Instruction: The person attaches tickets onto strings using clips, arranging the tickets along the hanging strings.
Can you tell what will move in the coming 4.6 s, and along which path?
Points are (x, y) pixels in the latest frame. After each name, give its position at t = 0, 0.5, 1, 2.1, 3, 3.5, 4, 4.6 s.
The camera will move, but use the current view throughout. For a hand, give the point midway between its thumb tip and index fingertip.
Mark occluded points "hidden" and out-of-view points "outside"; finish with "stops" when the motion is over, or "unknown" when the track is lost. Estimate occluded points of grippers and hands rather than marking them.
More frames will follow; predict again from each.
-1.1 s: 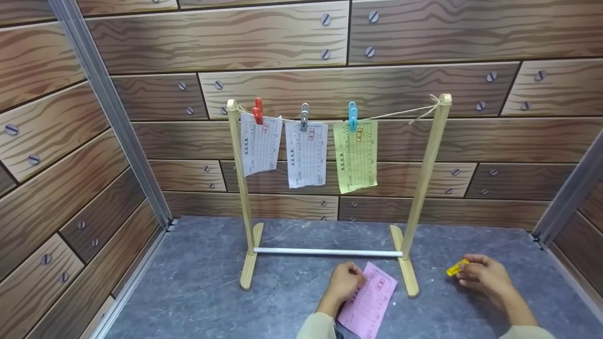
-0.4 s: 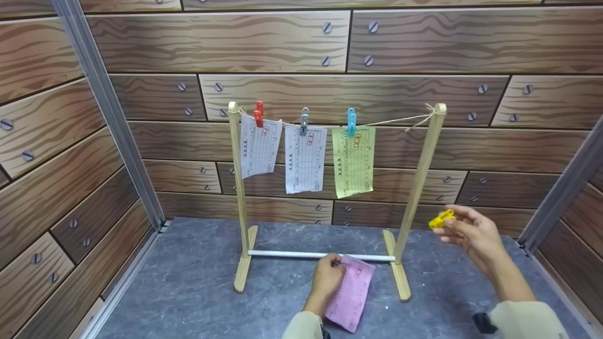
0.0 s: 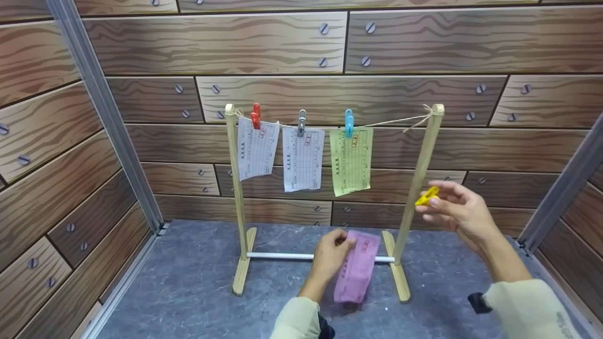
pink paper ticket: (357, 267) (369, 227) (367, 193) (384, 147) (401, 146) (399, 147) (401, 153) (398, 162)
yellow plastic clip: (427, 197) (422, 176) (434, 159) (456, 148) (450, 135) (448, 134) (425, 113) (400, 123)
left hand: (359, 242) (368, 197) (370, 159) (373, 132) (390, 131) (391, 129) (392, 130) (393, 136)
right hand: (434, 196) (426, 175) (436, 159) (460, 147) (454, 134) (451, 132) (431, 115) (405, 122)

